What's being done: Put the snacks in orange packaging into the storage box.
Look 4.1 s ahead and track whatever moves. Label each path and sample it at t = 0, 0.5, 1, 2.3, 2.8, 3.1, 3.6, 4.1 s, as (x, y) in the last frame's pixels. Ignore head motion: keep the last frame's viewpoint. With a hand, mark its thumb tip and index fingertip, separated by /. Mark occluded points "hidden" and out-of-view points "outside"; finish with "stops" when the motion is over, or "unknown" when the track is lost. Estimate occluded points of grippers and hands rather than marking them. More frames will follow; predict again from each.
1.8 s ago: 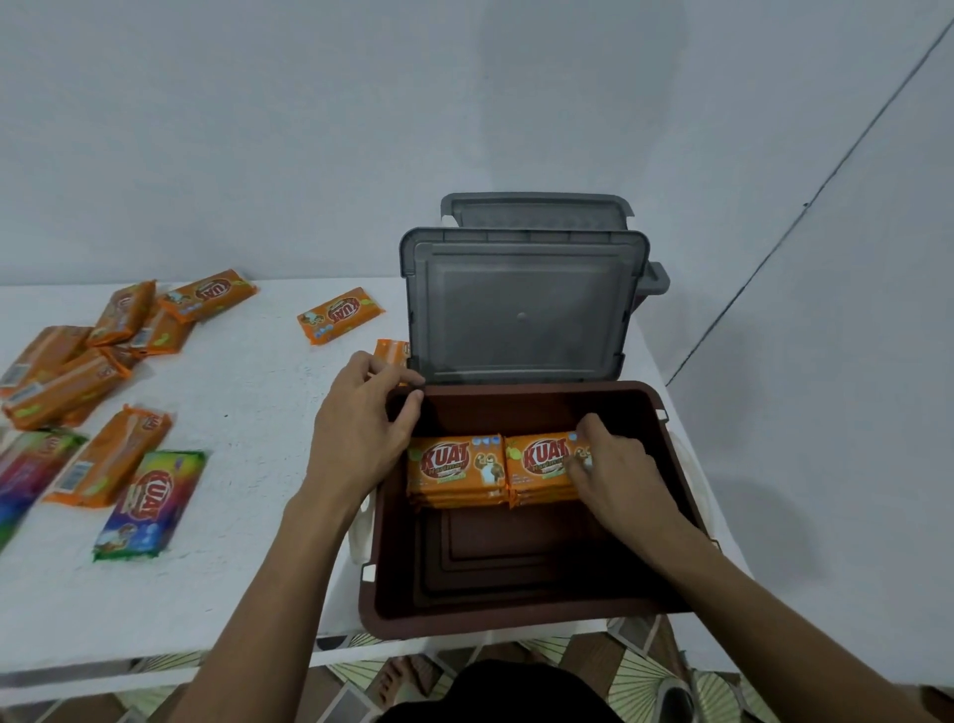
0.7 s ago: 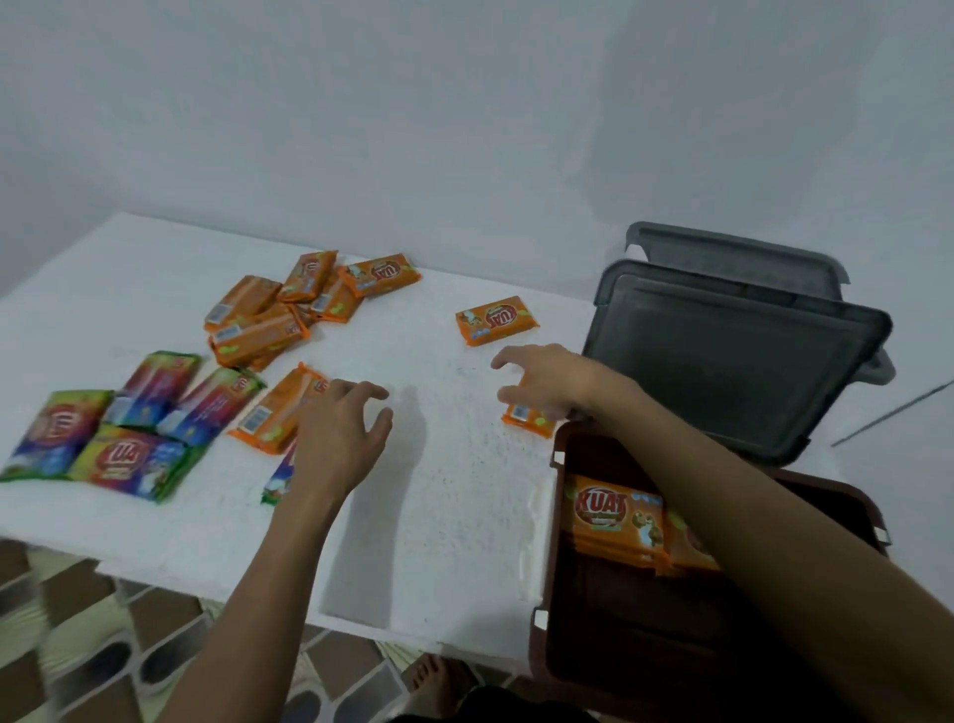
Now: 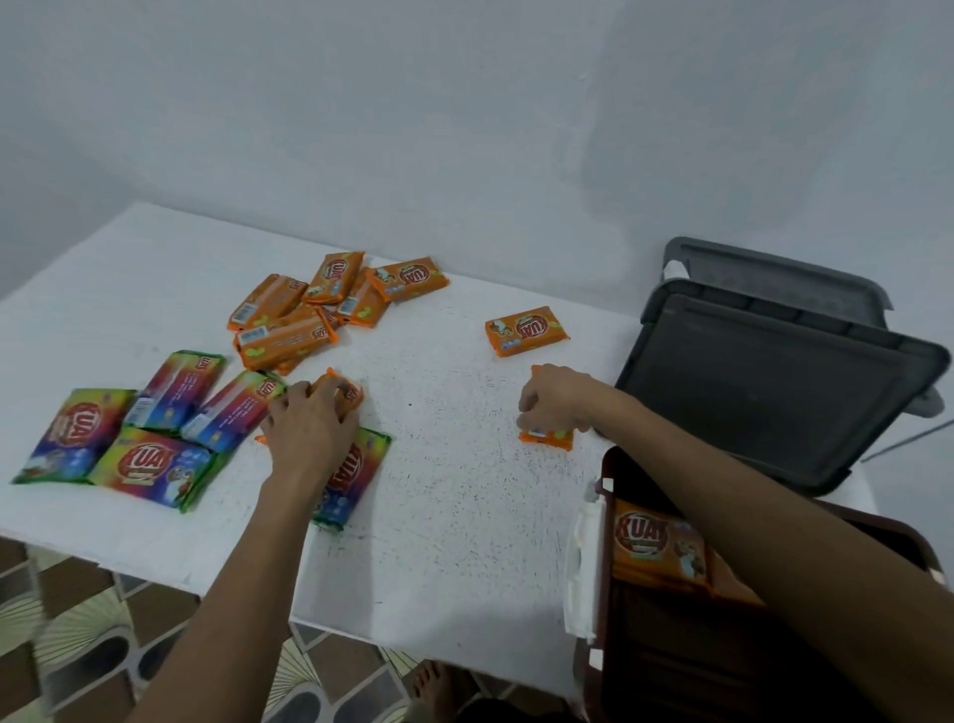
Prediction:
orange snack pack: (547, 414) (540, 412) (548, 374) (808, 498) (791, 551) (744, 544) (666, 536) (666, 539)
orange snack pack: (313, 405) (335, 396) (385, 355) (664, 412) (677, 416) (680, 420) (683, 426) (721, 448)
left hand: (353, 408)/(338, 384) (373, 405)/(355, 365) (420, 369)/(402, 325) (622, 423)/(626, 372) (635, 425)/(636, 373) (636, 428)/(639, 376) (637, 429)/(643, 378) (668, 448)/(679, 393)
right hand: (519, 417)/(532, 415) (509, 410)/(517, 389) (537, 362)/(538, 312) (832, 526)/(805, 448) (796, 539)/(828, 490) (767, 528)/(764, 503) (692, 543)/(688, 518) (797, 490)/(801, 455)

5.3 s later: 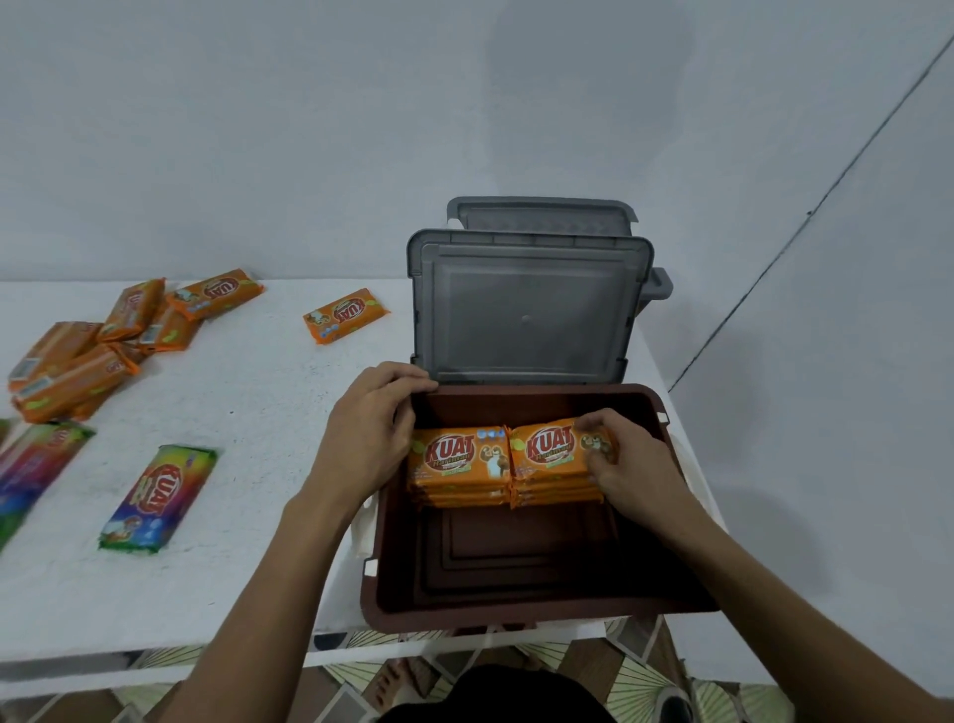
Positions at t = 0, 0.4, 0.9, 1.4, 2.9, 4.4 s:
orange snack pack: (344, 315) (344, 315) (344, 315) (344, 315) (291, 300) (459, 441)
orange snack pack: (216, 292) (216, 292) (216, 292) (216, 292) (213, 297) (413, 367)
left hand: (403, 403)/(429, 384) (395, 397)/(423, 381) (385, 412)/(403, 393) (289, 383)/(305, 369) (229, 298)/(200, 287) (389, 356)/(367, 335)
right hand: (586, 442)/(578, 418) (574, 446)/(574, 420) (549, 427)/(553, 395) (382, 332)/(381, 321) (274, 314)/(270, 261) (474, 443)/(465, 418)

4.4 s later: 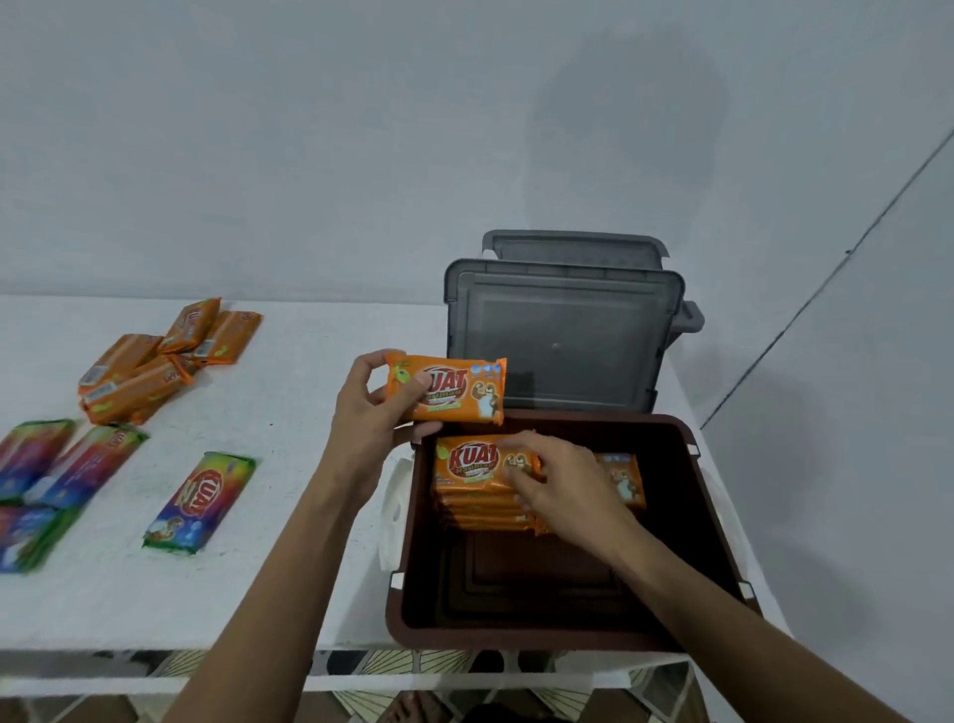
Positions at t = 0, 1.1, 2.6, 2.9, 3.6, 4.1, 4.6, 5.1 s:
orange snack pack: (446, 388) (602, 461) (587, 470) stops
rainbow snack pack: (201, 500) (201, 500) (201, 500) (194, 506) (203, 505) (204, 458) (343, 413) (515, 497)
orange snack pack: (136, 388) (136, 388) (136, 388) (136, 388) (142, 382) (153, 370) (240, 352) (409, 395)
left hand: (424, 375)/(404, 354) (449, 424)/(448, 405) (134, 470)/(145, 451) (95, 444)/(104, 430) (141, 405)/(119, 380) (166, 388)/(124, 352) (270, 371)/(201, 308) (427, 418)/(368, 352)
right hand: (501, 464)/(493, 440) (637, 448)/(627, 422) (240, 438)/(224, 408) (207, 481)/(179, 451) (204, 502)/(193, 468) (193, 461)/(201, 436) (344, 406)/(354, 340) (537, 472)/(529, 447)

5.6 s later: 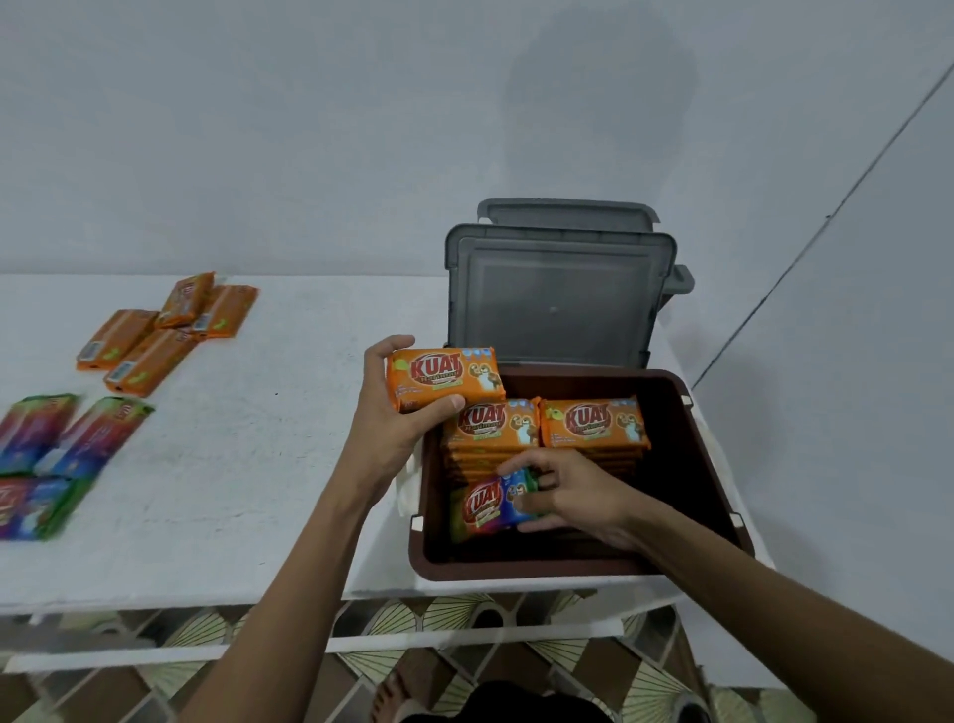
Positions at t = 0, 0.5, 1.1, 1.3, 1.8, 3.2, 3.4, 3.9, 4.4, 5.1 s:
orange snack pack: (444, 377) (446, 379) (468, 385) (498, 392) (596, 458) (587, 510) stops
orange snack pack: (151, 361) (151, 361) (151, 361) (151, 361) (151, 361) (151, 361) (151, 361) (151, 361) (131, 363) (135, 348)
left hand: (458, 395)/(412, 337) (460, 396)/(412, 338) (482, 410)/(438, 344) (512, 422)/(474, 349) (482, 415)/(471, 381) (468, 420)/(463, 393) (440, 421)/(443, 401) (190, 448)/(194, 429) (100, 441)/(71, 424) (116, 434)/(71, 409)
right hand: (512, 504)/(496, 475) (519, 513)/(510, 482) (547, 396)/(544, 393) (547, 396)/(538, 363) (613, 446)/(598, 417) (611, 473)/(597, 456) (564, 429)/(550, 416) (270, 374)/(258, 371) (133, 378)/(100, 357) (137, 376)/(80, 335)

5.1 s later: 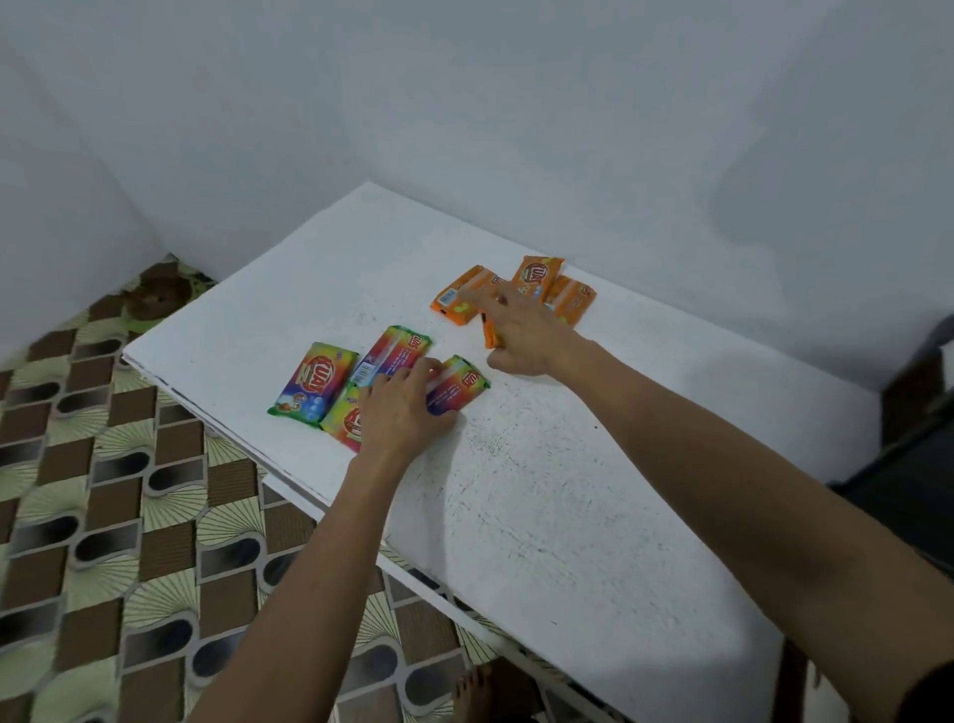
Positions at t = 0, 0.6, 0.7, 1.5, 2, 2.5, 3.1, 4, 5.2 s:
orange snack pack: (499, 323) (692, 376) (756, 404) outside outside outside outside stops
rainbow snack pack: (449, 388) (568, 390) (611, 396) outside outside outside outside outside outside
left hand: (464, 404)/(437, 361) (594, 403)/(552, 352) (636, 414)/(593, 360) outside outside outside outside (900, 637)/(917, 608) (724, 552)/(733, 536)
right hand: (494, 354)/(468, 296) (709, 382)/(709, 349) (781, 412)/(775, 375) outside outside outside outside outside (917, 579)/(897, 571)

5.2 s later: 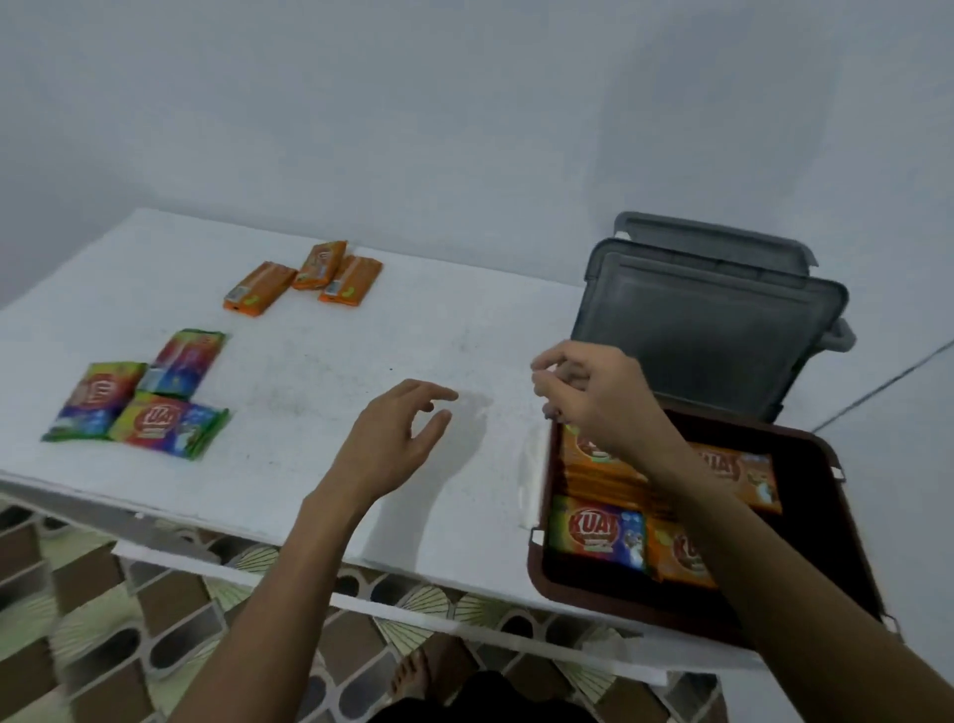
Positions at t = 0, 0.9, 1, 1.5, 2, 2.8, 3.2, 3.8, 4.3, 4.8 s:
orange snack pack: (350, 279) (338, 271) (339, 272) (363, 289) (404, 302) (682, 427) (729, 531) (708, 551) (739, 565) (739, 565)
rainbow snack pack: (182, 362) (176, 346) (180, 347) (237, 341) (285, 322) (560, 357) (632, 401) (630, 403) (671, 432) (668, 489)
left hand: (448, 410)/(458, 399) (202, 358)/(174, 344) (206, 359)/(180, 342) (258, 353)/(236, 326) (310, 330)/(292, 288) (555, 374)/(531, 313) (625, 415)/(600, 357) (621, 418)/(595, 360) (651, 453)/(640, 385) (625, 460)/(615, 395)
right hand: (539, 373)/(534, 374) (328, 308)/(328, 283) (330, 310)/(331, 281) (342, 334)/(345, 315) (428, 298)/(408, 272) (707, 432)/(693, 387) (748, 530)/(727, 485) (731, 547)/(723, 512) (727, 450)/(726, 416) (697, 488)/(683, 453)

